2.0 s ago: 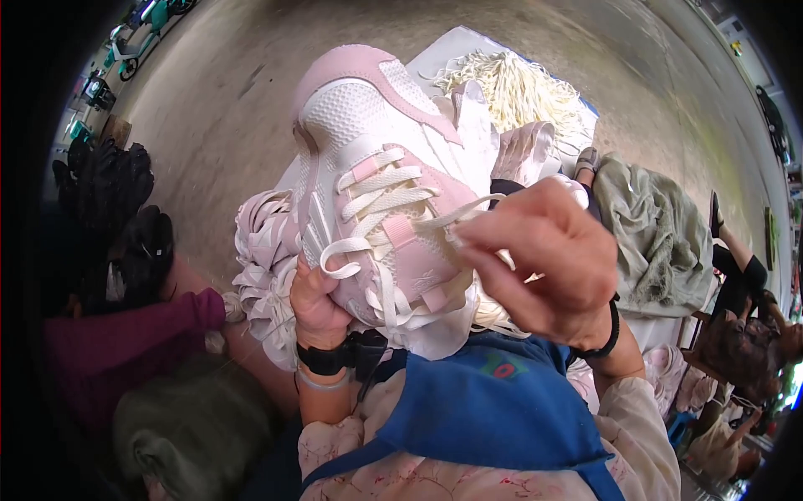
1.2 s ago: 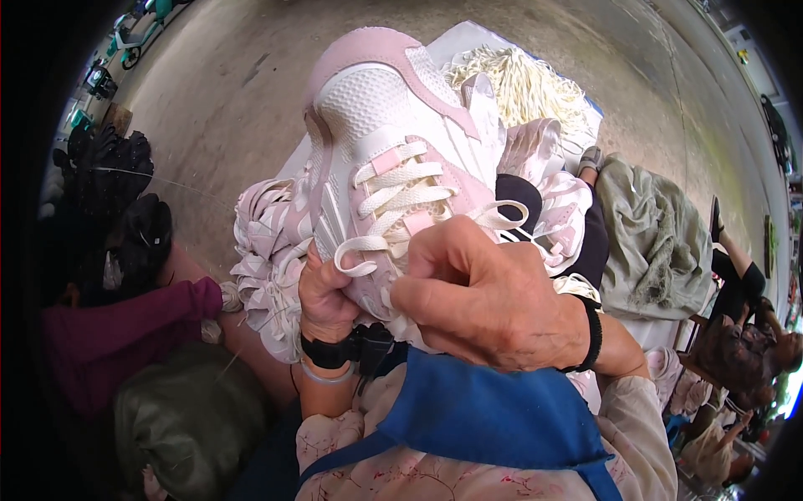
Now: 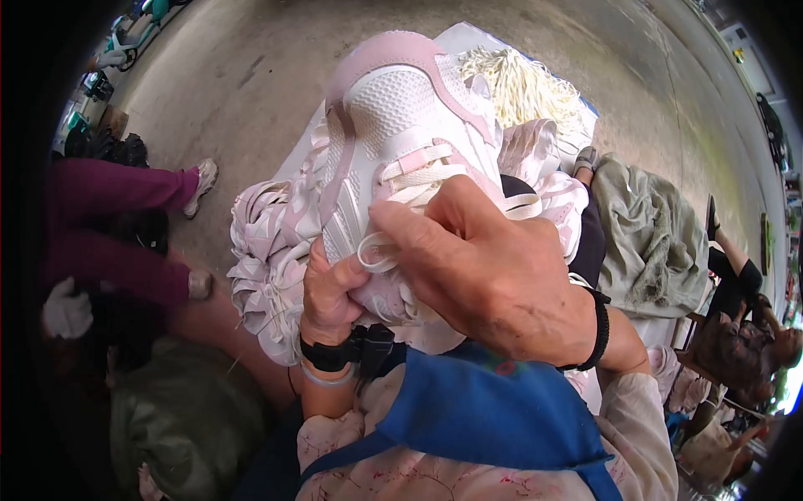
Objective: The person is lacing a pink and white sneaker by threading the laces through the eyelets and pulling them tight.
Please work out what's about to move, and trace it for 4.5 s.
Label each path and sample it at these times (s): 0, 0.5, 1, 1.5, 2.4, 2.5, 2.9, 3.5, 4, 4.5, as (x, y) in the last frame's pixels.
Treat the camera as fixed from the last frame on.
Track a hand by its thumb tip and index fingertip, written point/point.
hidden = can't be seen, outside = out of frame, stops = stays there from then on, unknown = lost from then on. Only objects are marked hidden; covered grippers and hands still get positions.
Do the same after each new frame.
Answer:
pink and white sneaker upper: (401, 175) (402, 178) (406, 178) (404, 180) (391, 182) (395, 183) (393, 183) (411, 152) (412, 158) (403, 166)
white flat shoelace: (414, 179) (416, 203) (418, 189) (415, 183) (393, 185) (397, 189) (400, 188) (422, 168) (427, 161) (414, 167)
left hand: (360, 272)/(371, 206) (352, 259)/(371, 191) (353, 240)/(365, 182) (346, 231)/(364, 184) (339, 237)/(363, 196) (345, 239)/(363, 196) (347, 234)/(366, 199) (364, 195)/(383, 160) (361, 201)/(377, 170) (352, 202)/(367, 172)
right hand: (424, 267)/(407, 231) (474, 288)/(469, 282) (476, 327)/(483, 294) (445, 310)/(408, 282) (426, 276)/(411, 237) (418, 279)/(406, 243) (412, 270)/(408, 246) (596, 377)/(586, 374) (410, 267)/(437, 227) (578, 449)/(558, 435)

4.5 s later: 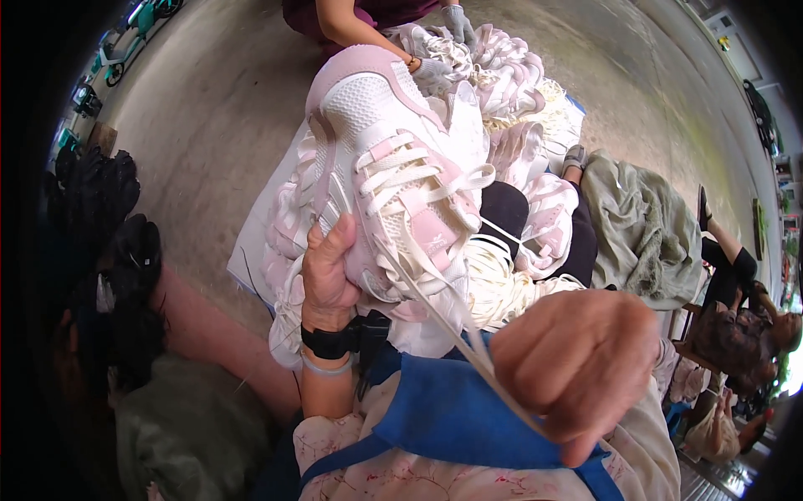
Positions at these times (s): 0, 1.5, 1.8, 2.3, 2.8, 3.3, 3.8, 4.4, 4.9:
pink and white sneaker upper: (391, 178) (369, 187) (369, 191) (370, 196) (379, 199) (381, 207) (385, 205) (375, 211) (372, 211)
white flat shoelace: (401, 188) (380, 195) (380, 204) (384, 213) (388, 214) (399, 219) (401, 219) (388, 220) (389, 222)
left hand: (342, 218)/(356, 185) (320, 235)/(351, 196) (317, 240)/(352, 204) (323, 249)/(359, 208) (332, 241)/(361, 204) (338, 249)/(362, 208) (326, 248)/(351, 213) (343, 271)/(361, 220) (343, 273)/(364, 220)
right hand: (574, 459)/(555, 444) (434, 205)/(448, 168) (435, 214)/(449, 193) (440, 220)/(450, 214) (440, 234)/(453, 202) (458, 241)/(451, 208) (457, 234)/(447, 211) (451, 234)/(453, 217) (453, 212)/(456, 202)

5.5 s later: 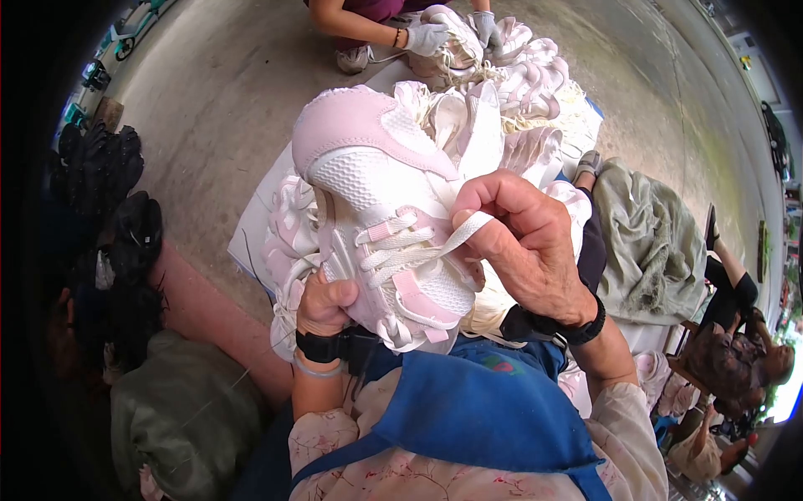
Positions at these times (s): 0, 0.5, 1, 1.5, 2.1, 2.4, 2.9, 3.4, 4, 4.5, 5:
pink and white sneaker upper: (380, 223) (402, 213) (409, 211) (387, 202) (387, 201) (385, 200) stops
white flat shoelace: (401, 254) (424, 238) (426, 231) (399, 211) (396, 209) (394, 208) (390, 203) (399, 213) (385, 198) (388, 197) (392, 204)
left hand: (346, 290)/(375, 229) (360, 269)/(379, 221) (361, 258)/(376, 213) (345, 245)/(366, 207) (342, 242)/(366, 204) (341, 238)/(366, 202) (343, 236)/(378, 199) (337, 226)/(375, 200) (337, 231)/(361, 200) (341, 236)/(361, 202) (344, 237)/(360, 204)
right hand: (462, 225)/(454, 222) (478, 232)/(469, 225) (474, 194)/(458, 208) (437, 302)/(452, 281) (430, 282)/(431, 263) (451, 269)/(449, 248) (446, 284)/(447, 260) (504, 262)/(489, 256) (411, 318)/(399, 293) (405, 313)/(405, 296) (450, 364)/(463, 355)

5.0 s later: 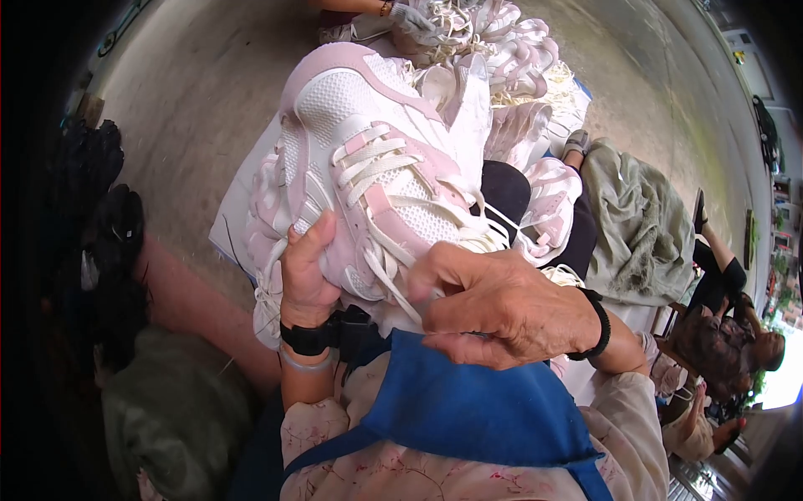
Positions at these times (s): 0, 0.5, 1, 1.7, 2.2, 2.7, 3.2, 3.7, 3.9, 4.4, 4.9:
pink and white sneaker upper: (366, 173) (367, 170) (374, 171) (352, 182) (384, 190) (365, 193) (363, 194) (345, 193) (320, 173) (251, 45) (712, 97)
white flat shoelace: (379, 173) (381, 174) (391, 181) (360, 200) (399, 216) (379, 218) (369, 192) (343, 176) (318, 143) (228, 69) (727, 118)
left hand: (327, 213)/(343, 178) (331, 221)/(345, 181) (328, 211)/(343, 178) (298, 233)/(336, 189) (332, 246)/(368, 201) (310, 241)/(353, 199) (294, 253)/(301, 214) (347, 283)/(302, 259) (290, 249)/(265, 227) (111, 114)/(107, 85) unknown
right hand: (446, 348)/(460, 338) (469, 344)/(439, 340) (455, 341)/(429, 340) (448, 240)/(455, 178) (469, 261)/(471, 196) (447, 250)/(432, 181) (424, 219)/(431, 141) (387, 203)/(402, 142) (370, 198)/(391, 151) unknown

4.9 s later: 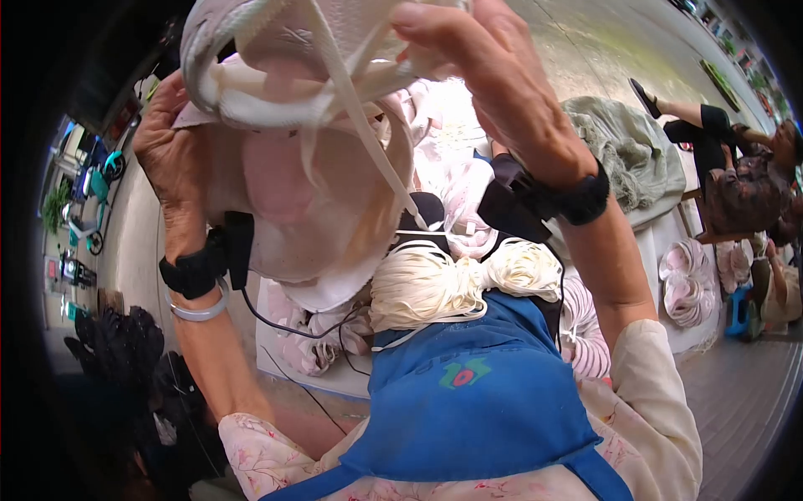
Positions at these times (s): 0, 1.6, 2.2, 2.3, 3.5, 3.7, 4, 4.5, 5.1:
pink and white sneaker upper: (301, 88) (518, 206) (486, 204) (473, 204) (494, 174) (503, 170) (512, 206) (510, 196) (517, 201)
white flat shoelace: (333, 69) (545, 205) (503, 202) (486, 200) (491, 173) (500, 173) (509, 218) (509, 210) (512, 219)
left hand: (198, 88)/(193, 66) (459, 258)/(469, 237) (455, 275)/(453, 237) (454, 273)/(451, 234) (473, 238)/(454, 214) (485, 238)/(455, 206) (490, 253)/(495, 243) (482, 252)/(496, 250) (494, 272)/(496, 247)
right hand: outside (575, 234)/(562, 203) (528, 230)/(537, 195) (515, 227)/(529, 190) (512, 237)/(535, 169) (519, 240)/(533, 166) (539, 288)/(523, 198) (532, 281)/(536, 190) (547, 248)/(567, 202)

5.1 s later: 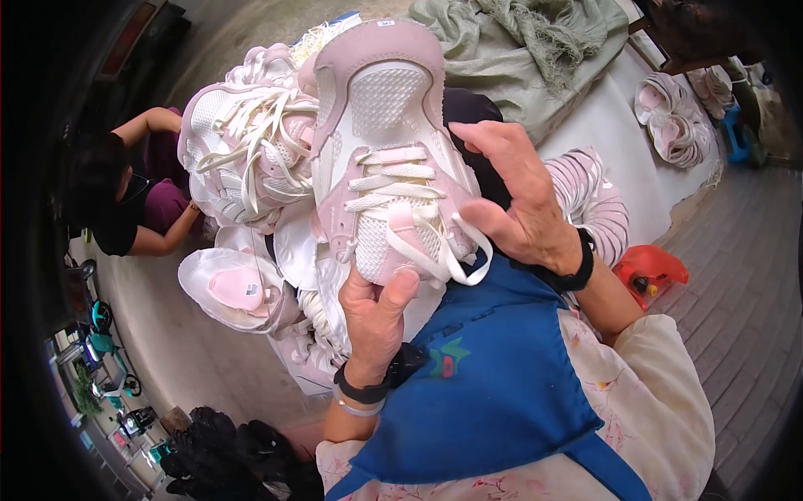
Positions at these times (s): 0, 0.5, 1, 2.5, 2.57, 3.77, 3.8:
pink and white sneaker upper: (389, 163) (385, 152) (347, 167) (220, 29) (239, 0) (545, 14) (542, 4)
white flat shoelace: (395, 190) (405, 164) (317, 182) (185, 101) (197, 79) (497, 2) outside
bundle of laced sneaker uppers: (248, 150) (248, 150) (248, 150) (390, 68) (421, 55) (554, 82) (558, 73)
left hand: (401, 277)/(394, 235) (401, 249)/(419, 240) (312, 264)/(333, 271) (168, 139)/(185, 87) (177, 114)/(200, 59) (464, 8)/(489, 13) outside/(480, 0)
right hand: (453, 215)/(455, 130) (463, 212)/(431, 144) (426, 250)/(402, 161) (476, 3)/outside outside (507, 140)/(506, 122) (507, 133)/(507, 112)

